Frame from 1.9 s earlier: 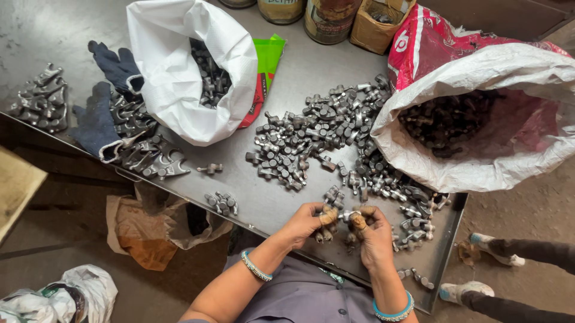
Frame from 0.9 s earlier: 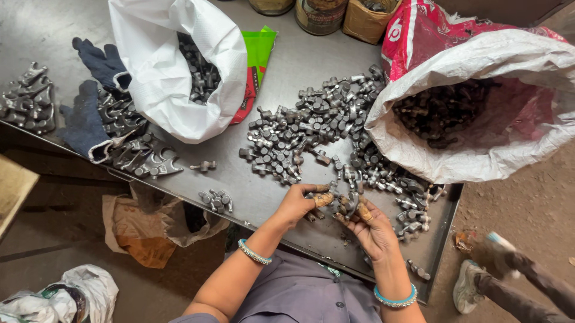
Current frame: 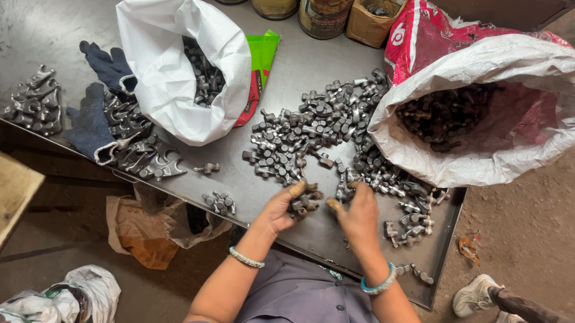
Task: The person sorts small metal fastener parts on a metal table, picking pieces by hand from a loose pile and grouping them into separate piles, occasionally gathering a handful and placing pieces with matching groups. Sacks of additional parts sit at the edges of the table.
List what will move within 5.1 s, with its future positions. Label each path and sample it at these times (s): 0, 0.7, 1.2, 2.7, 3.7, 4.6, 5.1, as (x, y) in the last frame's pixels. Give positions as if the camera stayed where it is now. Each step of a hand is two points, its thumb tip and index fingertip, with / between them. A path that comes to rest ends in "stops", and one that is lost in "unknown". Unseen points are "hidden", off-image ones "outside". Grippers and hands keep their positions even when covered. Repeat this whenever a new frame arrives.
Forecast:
handful of small metal parts: (305, 200) (323, 206) (351, 185) hidden hidden hidden hidden
handful of small metal parts: hidden hidden hidden (322, 207) (310, 164) (308, 206) (293, 187)
left hand: (302, 180)/(313, 185) (324, 194)/(330, 194) (350, 171)/(358, 169) (329, 198)/(331, 204) (317, 165)/(316, 146) (301, 176)/(319, 194) (288, 163)/(301, 175)
right hand: (332, 200)/(354, 186) (365, 205)/(356, 199) (352, 197)/(357, 176) (349, 191)/(350, 192) (336, 184)/(341, 166) (334, 204)/(336, 198) (321, 197)/(333, 186)

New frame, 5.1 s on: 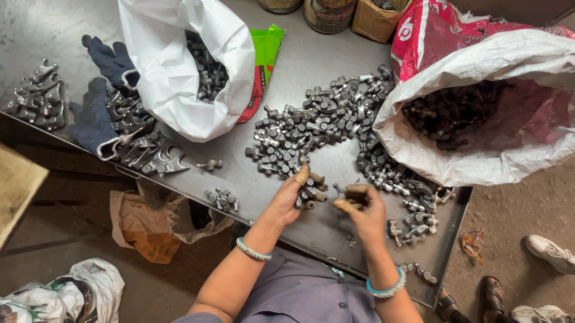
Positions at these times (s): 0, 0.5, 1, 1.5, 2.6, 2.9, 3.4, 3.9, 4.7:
handful of small metal parts: (309, 190) (331, 203) (316, 197) (326, 201) hidden hidden hidden hidden hidden
handful of small metal parts: hidden hidden hidden hidden hidden (323, 205) (315, 186) (321, 192) (341, 164)
left hand: (304, 166)/(317, 178) (329, 180)/(339, 188) (311, 172)/(320, 182) (330, 184)/(336, 188) (344, 182)/(348, 169) (329, 203)/(336, 194) (310, 169)/(318, 168) (317, 179)/(324, 178) (345, 175)/(347, 150)
right hand: (337, 201)/(349, 190) (354, 204)/(350, 198) (357, 207)/(374, 196) (369, 203)/(364, 194) (348, 206)/(360, 195) (340, 220)/(345, 208) (349, 210)/(361, 195) (354, 214)/(361, 202) (360, 180)/(364, 158)

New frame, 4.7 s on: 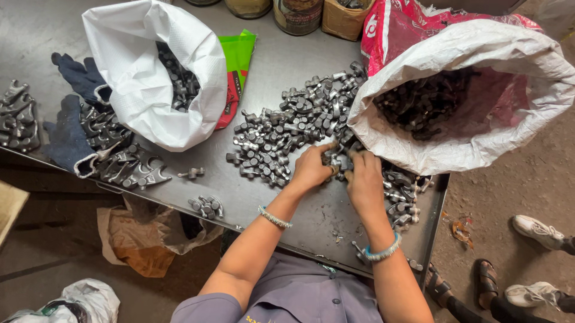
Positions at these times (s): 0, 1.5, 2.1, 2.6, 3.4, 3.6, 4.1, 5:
handful of small metal parts: (331, 160) (312, 212) (320, 215) (303, 189) (319, 204) (321, 200) (414, 105) hidden
left hand: (335, 170)/(335, 146) (324, 205)/(323, 206) (322, 188)/(332, 199) (294, 166)/(312, 178) (311, 174)/(334, 188) (313, 171)/(334, 185) (396, 78)/(414, 81) (324, 165)/(334, 171)
right hand: (350, 174)/(352, 152) (354, 209)/(357, 195) (350, 204)/(350, 202) (334, 189)/(347, 177) (337, 201)/(338, 190) (350, 181)/(364, 163) (350, 205)/(355, 190) (344, 179)/(353, 164)

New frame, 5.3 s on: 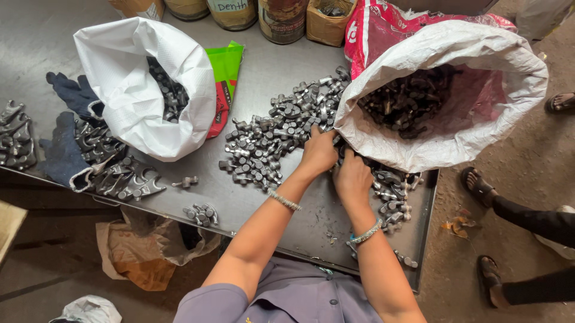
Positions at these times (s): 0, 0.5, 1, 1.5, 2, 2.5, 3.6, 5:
handful of small metal parts: hidden (332, 170) (312, 214) (301, 191) (310, 201) (306, 202) (309, 208) (289, 182)
left hand: (330, 149)/(337, 131) (322, 172)/(334, 158) (315, 191)/(324, 201) (302, 170)/(310, 178) (311, 182)/(320, 191) (306, 179)/(316, 189) (304, 184)/(317, 193) (297, 175)/(295, 173)
right hand: (337, 167)/(347, 150) (351, 204)/(353, 194) (346, 204)/(348, 195) (336, 192)/(342, 171) (359, 209)/(362, 197) (325, 192)/(339, 185) (336, 211)/(332, 197) (307, 184)/(306, 173)

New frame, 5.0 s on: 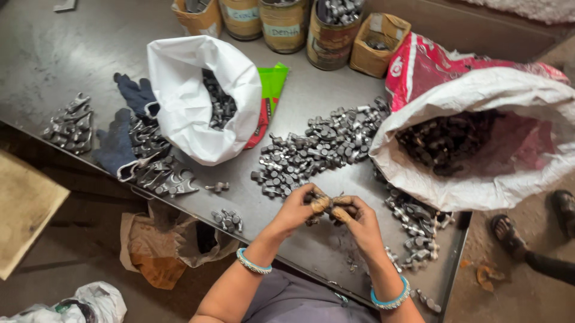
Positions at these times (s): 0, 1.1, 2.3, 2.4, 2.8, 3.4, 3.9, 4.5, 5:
handful of small metal parts: (318, 206) (330, 107) hidden hidden hidden hidden hidden hidden hidden
handful of small metal parts: hidden hidden hidden hidden hidden (315, 207) (321, 229) (312, 240) (330, 233)
left hand: (327, 201)/(326, 199) (344, 110)/(339, 96) (278, 188)/(261, 167) (265, 189)/(239, 153) (288, 202)/(275, 176) (329, 209)/(320, 196) (322, 204)/(334, 222) (326, 238)/(330, 236) (342, 235)/(343, 228)
right hand: (336, 211)/(336, 200) (338, 171)/(340, 160) (300, 196)/(305, 177) (282, 189)/(289, 167) (299, 190)/(305, 172) (376, 232)/(369, 221) (350, 212)/(355, 199) (364, 224)/(373, 207) (364, 235)/(370, 222)

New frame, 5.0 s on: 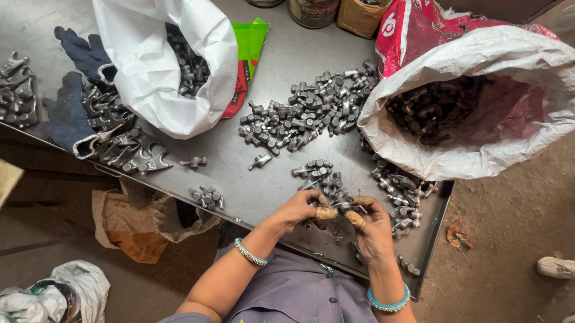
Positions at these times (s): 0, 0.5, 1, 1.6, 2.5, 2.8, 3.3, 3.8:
handful of small metal parts: (319, 211) (320, 216) (309, 202) (290, 203) (302, 197) (300, 194) (310, 208) (288, 189)
left hand: (331, 213)/(331, 206) (332, 197)/(335, 209) (312, 183)/(320, 183) (301, 197)/(304, 192) (299, 178)/(313, 184) (294, 178)/(302, 180) (309, 187)/(324, 195) (281, 170)/(296, 174)
right hand: (352, 213)/(357, 200) (357, 206)/(353, 209) (341, 205)/(352, 182) (332, 211)/(342, 199) (340, 204)/(342, 179) (338, 216)/(344, 200) (348, 211)/(345, 198) (326, 207)/(334, 193)

